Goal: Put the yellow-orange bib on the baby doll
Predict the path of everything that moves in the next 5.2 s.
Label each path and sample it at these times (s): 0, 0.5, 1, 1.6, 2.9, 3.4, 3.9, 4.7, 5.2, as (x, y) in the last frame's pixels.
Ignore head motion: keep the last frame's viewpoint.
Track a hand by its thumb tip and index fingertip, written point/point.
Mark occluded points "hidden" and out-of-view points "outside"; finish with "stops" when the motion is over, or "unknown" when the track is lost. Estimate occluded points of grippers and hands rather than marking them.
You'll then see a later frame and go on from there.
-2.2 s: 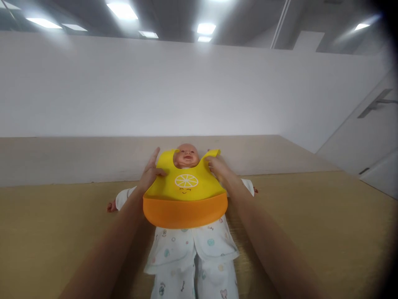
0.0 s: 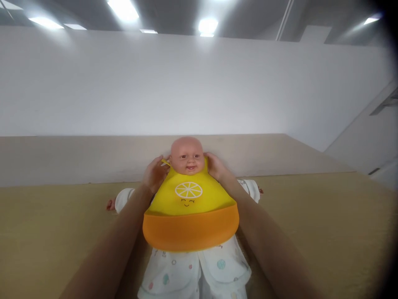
yellow-orange bib: (190, 206) (191, 208) (191, 208) (191, 212) (195, 212) stops
baby doll in white pajamas: (194, 234) (194, 236) (194, 236) (195, 238) (198, 238) stops
right hand: (201, 155)/(196, 155) (191, 162)/(187, 163) (192, 160)/(185, 162) (192, 157)/(185, 159) (193, 159)/(190, 162) unknown

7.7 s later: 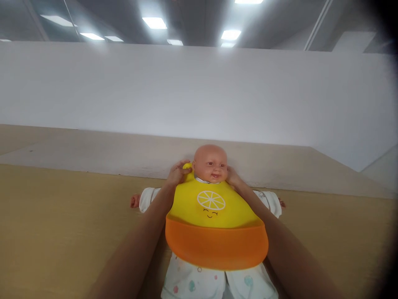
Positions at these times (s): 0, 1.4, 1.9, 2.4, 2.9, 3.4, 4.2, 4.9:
yellow-orange bib: (213, 219) (213, 221) (211, 221) (209, 220) (208, 218) (207, 217) stops
baby doll in white pajamas: (216, 248) (214, 246) (212, 244) (209, 240) (208, 233) (206, 230) (205, 228) (204, 227)

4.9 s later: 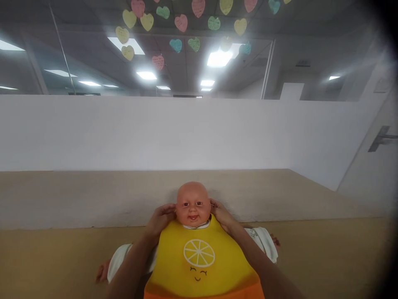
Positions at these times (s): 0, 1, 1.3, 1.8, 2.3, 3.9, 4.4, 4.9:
baby doll in white pajamas: (202, 293) outside outside outside stops
right hand: (204, 207)/(204, 205) (208, 211)/(205, 210) (208, 212)/(205, 210) (209, 214)/(205, 211) (209, 216)/(206, 212) (242, 266)/(237, 261) outside outside

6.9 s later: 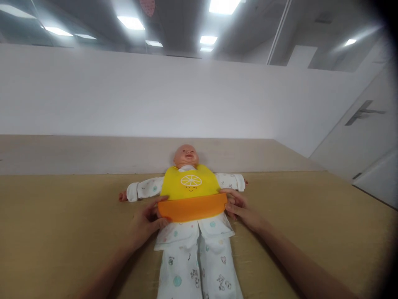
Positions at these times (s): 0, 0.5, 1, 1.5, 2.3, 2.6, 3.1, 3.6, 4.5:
left hand: (170, 216)/(169, 198) (146, 195)/(152, 199) (110, 195)/(113, 199) (112, 193)/(114, 195) (109, 197)/(114, 195) (111, 197)/(115, 194) (119, 197)/(120, 196) stops
right hand: (225, 204)/(219, 193) (234, 187)/(232, 188) (259, 183)/(260, 190) (251, 182)/(249, 185) (250, 186)/(248, 187) (250, 186)/(248, 187) (250, 186)/(248, 187) (250, 186)/(248, 187) (251, 185)/(248, 183)

